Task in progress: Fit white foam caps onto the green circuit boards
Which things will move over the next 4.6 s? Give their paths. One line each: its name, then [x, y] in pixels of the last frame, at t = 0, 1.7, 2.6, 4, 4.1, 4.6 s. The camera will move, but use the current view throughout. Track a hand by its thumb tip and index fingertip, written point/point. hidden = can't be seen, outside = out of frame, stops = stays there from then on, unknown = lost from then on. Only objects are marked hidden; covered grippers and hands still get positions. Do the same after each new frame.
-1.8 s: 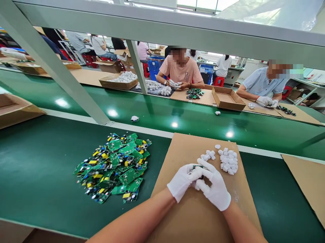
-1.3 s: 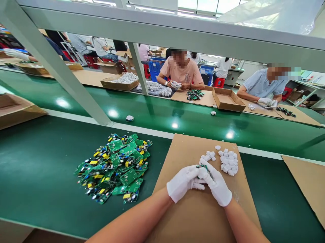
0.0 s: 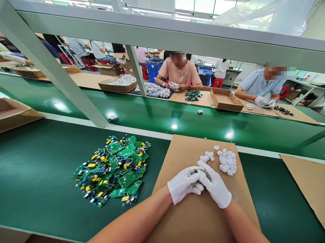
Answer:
green circuit board: [197, 175] [202, 169] [200, 168] hidden hidden [161, 131]
white foam cap: hidden [202, 174] [200, 174] hidden hidden [161, 128]
left hand: [203, 174]/[206, 175] [202, 172]/[209, 173] [202, 171]/[205, 177] [193, 131]/[190, 128] [190, 132]/[187, 127] [169, 165]/[176, 156]
right hand: [200, 173]/[198, 161] [201, 172]/[197, 164] [203, 169]/[196, 165] [205, 169]/[203, 168] stops

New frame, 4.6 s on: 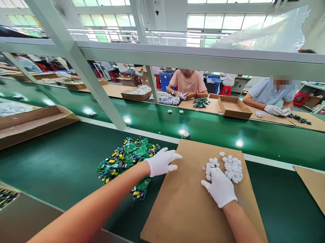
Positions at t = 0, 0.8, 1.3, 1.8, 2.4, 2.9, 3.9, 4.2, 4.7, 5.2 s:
green circuit board: hidden hidden hidden [179, 154] [188, 160] [189, 161] [196, 167] [198, 170] [198, 170] [197, 173]
white foam cap: hidden [209, 173] [209, 173] [209, 173] [209, 173] [209, 173] [208, 172] [204, 172] [204, 172] [201, 175]
left hand: [176, 167]/[182, 159] [161, 153]/[163, 149] [155, 157]/[161, 150] [178, 153]/[181, 148] [186, 156]/[192, 155] [186, 156]/[191, 156] [198, 171]/[198, 165] [201, 176]/[200, 165] [201, 175]/[202, 165] [205, 178]/[204, 174]
right hand: [207, 180]/[208, 175] [189, 198]/[184, 190] [182, 214]/[180, 185] [180, 221]/[179, 185] [184, 199]/[184, 176] [196, 179]/[192, 172] [208, 174]/[208, 169] [206, 175]/[204, 170] [204, 177]/[201, 168] [205, 179]/[198, 172]

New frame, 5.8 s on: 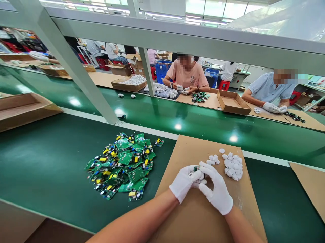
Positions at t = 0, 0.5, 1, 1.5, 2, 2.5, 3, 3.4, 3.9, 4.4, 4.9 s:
green circuit board: [197, 169] [206, 172] [205, 177] [206, 179] [204, 174] [208, 175] [205, 172] [204, 173] [206, 173] [205, 172] [205, 169]
white foam cap: [201, 175] [204, 175] [205, 176] [206, 178] [203, 179] [204, 178] [204, 178] [204, 179] [205, 178] [205, 178] [201, 170]
left hand: [205, 174]/[204, 177] [203, 171]/[206, 176] [203, 175]/[210, 173] [206, 176]/[212, 172] [209, 177]/[212, 180] [203, 171]/[208, 176] [209, 176]/[208, 179] [207, 177]/[207, 179] [208, 177]/[213, 174] [206, 175]/[211, 175] [198, 164]/[200, 167]
right hand: [200, 182]/[199, 167] [201, 175]/[201, 166] [204, 174]/[201, 164] [208, 171]/[202, 164] [204, 173]/[198, 168] [201, 177]/[199, 165] [207, 172]/[198, 166] [207, 173]/[198, 167] [207, 173]/[198, 169] [204, 174]/[197, 170] [210, 171]/[210, 159]

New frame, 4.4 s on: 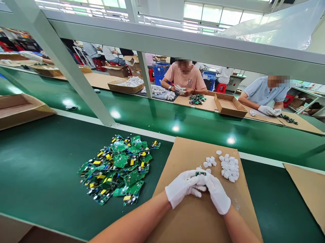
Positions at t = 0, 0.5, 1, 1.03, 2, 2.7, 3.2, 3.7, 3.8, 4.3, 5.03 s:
green circuit board: [201, 173] [200, 171] [202, 142] [201, 140] [163, 135] stops
white foam cap: [201, 180] [197, 172] [185, 159] [184, 158] [161, 133] stops
green circuit board: [156, 145] [156, 145] [156, 145] [156, 145] [158, 148] [188, 162] [184, 161] stops
white foam cap: hidden hidden hidden hidden hidden hidden [196, 173] [192, 179] [192, 179] [194, 175] [198, 175]
left hand: [203, 177]/[208, 177] [195, 166]/[197, 169] [198, 141]/[195, 139] [197, 139]/[194, 137] [156, 152]/[159, 145] [194, 167]/[194, 160] [190, 164]/[190, 160] stops
right hand: [201, 176]/[194, 173] [207, 173]/[207, 161] [206, 178]/[205, 177] [206, 178]/[205, 177] [201, 176]/[199, 171] [203, 165]/[201, 162] [194, 199]/[193, 177] [190, 219]/[188, 188] [190, 219]/[189, 188] [190, 211]/[191, 181] [202, 176]/[199, 175]

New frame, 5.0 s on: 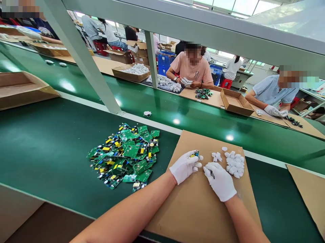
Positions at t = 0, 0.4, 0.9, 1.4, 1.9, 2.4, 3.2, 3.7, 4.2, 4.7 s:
green circuit board: [195, 155] [197, 158] [199, 160] [199, 162] [202, 160] [202, 163] [203, 164] [202, 165] [203, 162] [210, 166]
white foam cap: [208, 169] [217, 165] [217, 164] [219, 164] [209, 164] [208, 165] [207, 167] [206, 167] [207, 166] [209, 169]
left hand: [199, 157]/[198, 153] [203, 164]/[200, 154] [203, 168]/[202, 155] [206, 170]/[202, 154] [203, 161]/[204, 158] [207, 167]/[208, 164] [210, 168]/[209, 169] [208, 167]/[207, 171] [207, 165]/[207, 170] [207, 164]/[209, 170]
right hand: [208, 169]/[205, 168] [217, 163]/[215, 159] [215, 165]/[217, 165] [220, 162]/[214, 165] [210, 168]/[211, 164] [209, 169]/[205, 164] [206, 172]/[202, 167] [203, 172]/[201, 167] [205, 172]/[205, 160] [206, 167]/[202, 159]

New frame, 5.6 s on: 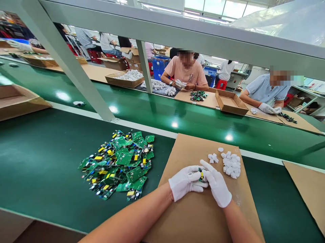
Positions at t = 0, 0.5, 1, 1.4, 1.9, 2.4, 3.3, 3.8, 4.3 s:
green circuit board: [202, 175] [201, 170] [200, 170] [198, 169] [202, 170] [200, 168] [201, 168] [200, 167] [203, 169]

